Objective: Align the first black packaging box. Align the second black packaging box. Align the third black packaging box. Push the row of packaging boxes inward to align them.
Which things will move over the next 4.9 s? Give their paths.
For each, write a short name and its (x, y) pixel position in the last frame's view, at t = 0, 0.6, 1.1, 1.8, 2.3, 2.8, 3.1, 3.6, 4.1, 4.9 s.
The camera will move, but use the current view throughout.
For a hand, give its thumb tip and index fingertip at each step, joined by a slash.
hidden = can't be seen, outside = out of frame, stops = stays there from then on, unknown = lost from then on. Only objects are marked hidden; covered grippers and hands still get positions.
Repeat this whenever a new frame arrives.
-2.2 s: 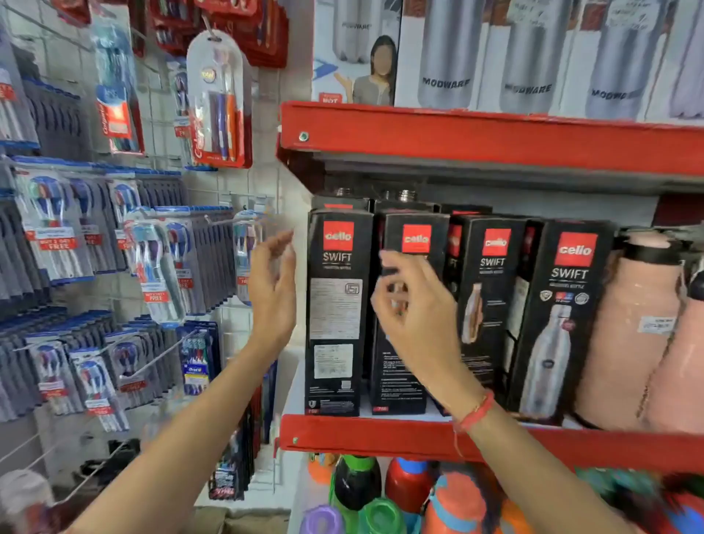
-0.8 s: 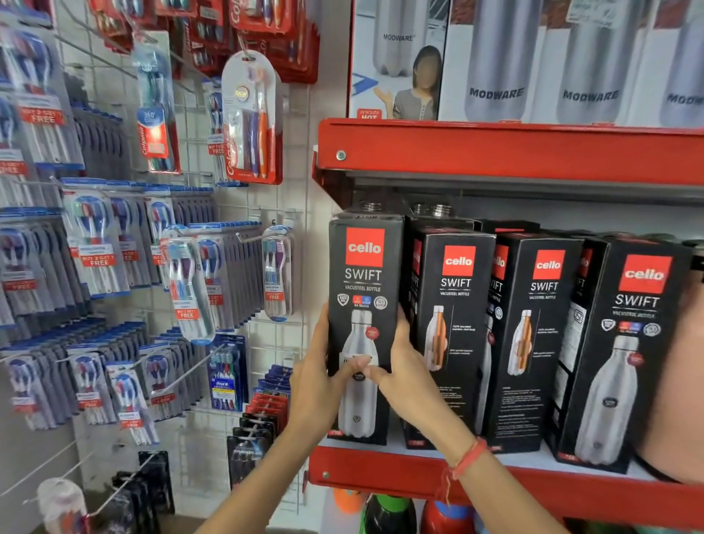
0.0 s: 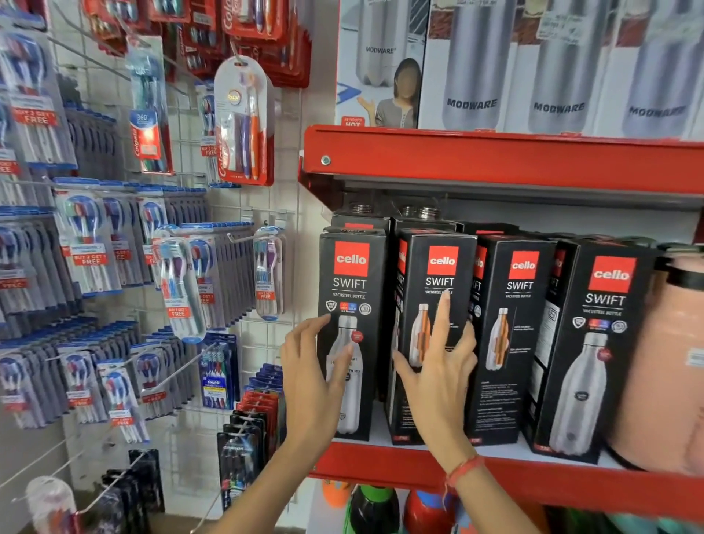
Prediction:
black Cello Swift bottle box: (350, 334) (333, 330) stops
black Cello Swift bottle box: (431, 336) (434, 336) (415, 327) (409, 334) stops
black Cello Swift bottle box: (507, 339) (507, 339) (507, 339) (486, 337) (520, 327) (503, 321) (492, 337) stops
left hand: (353, 348)/(332, 318) (430, 397)/(400, 303) (422, 371)/(375, 308) (379, 367)/(383, 301) (485, 384)/(452, 318) (486, 364)/(450, 298) (470, 374)/(448, 314) (386, 353)/(387, 335) (288, 373)/(300, 358) (340, 396)/(358, 393)
right hand: (396, 351)/(450, 297) (449, 375)/(493, 275) (424, 341)/(459, 269) (447, 355)/(516, 319) (498, 360)/(579, 290) (501, 353)/(528, 274) (493, 363)/(519, 295) (466, 351)/(483, 307) (338, 394)/(362, 357) (429, 405)/(430, 390)

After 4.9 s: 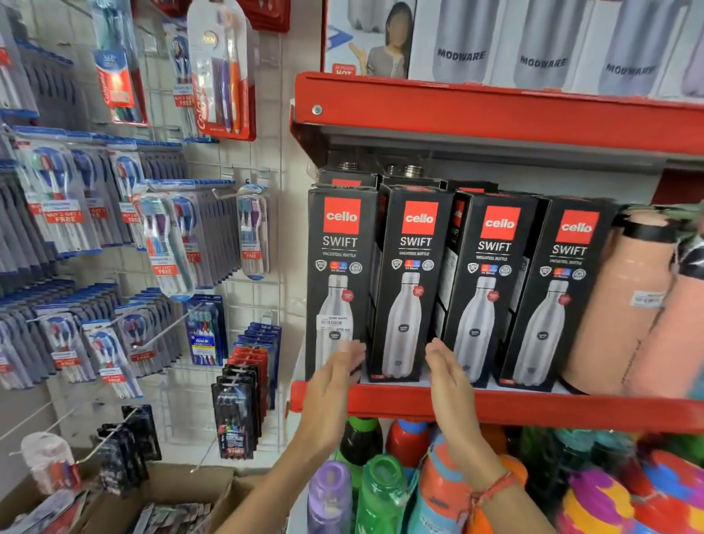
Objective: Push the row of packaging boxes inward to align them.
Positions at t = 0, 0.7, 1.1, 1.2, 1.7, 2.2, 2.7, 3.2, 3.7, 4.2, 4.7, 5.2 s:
left hand: (347, 344)/(362, 342) (386, 348)/(371, 339) (390, 347)/(372, 340) (391, 345)/(373, 339) (369, 351)/(362, 350) (392, 330)/(418, 334) (456, 340)/(442, 343) (441, 355)/(429, 355) (460, 351)/(462, 339) (533, 340)/(550, 372) (534, 354)/(532, 382) (554, 342)/(540, 382)
right hand: (429, 350)/(428, 338) (422, 347)/(426, 332) (430, 349)/(429, 339) (428, 349)/(427, 338) (423, 352)/(421, 347) (488, 351)/(465, 345) (506, 348)/(496, 341) (505, 357)/(489, 377) (541, 352)/(521, 343) (555, 356)/(563, 343) (557, 367)/(550, 351) (562, 355)/(558, 341)

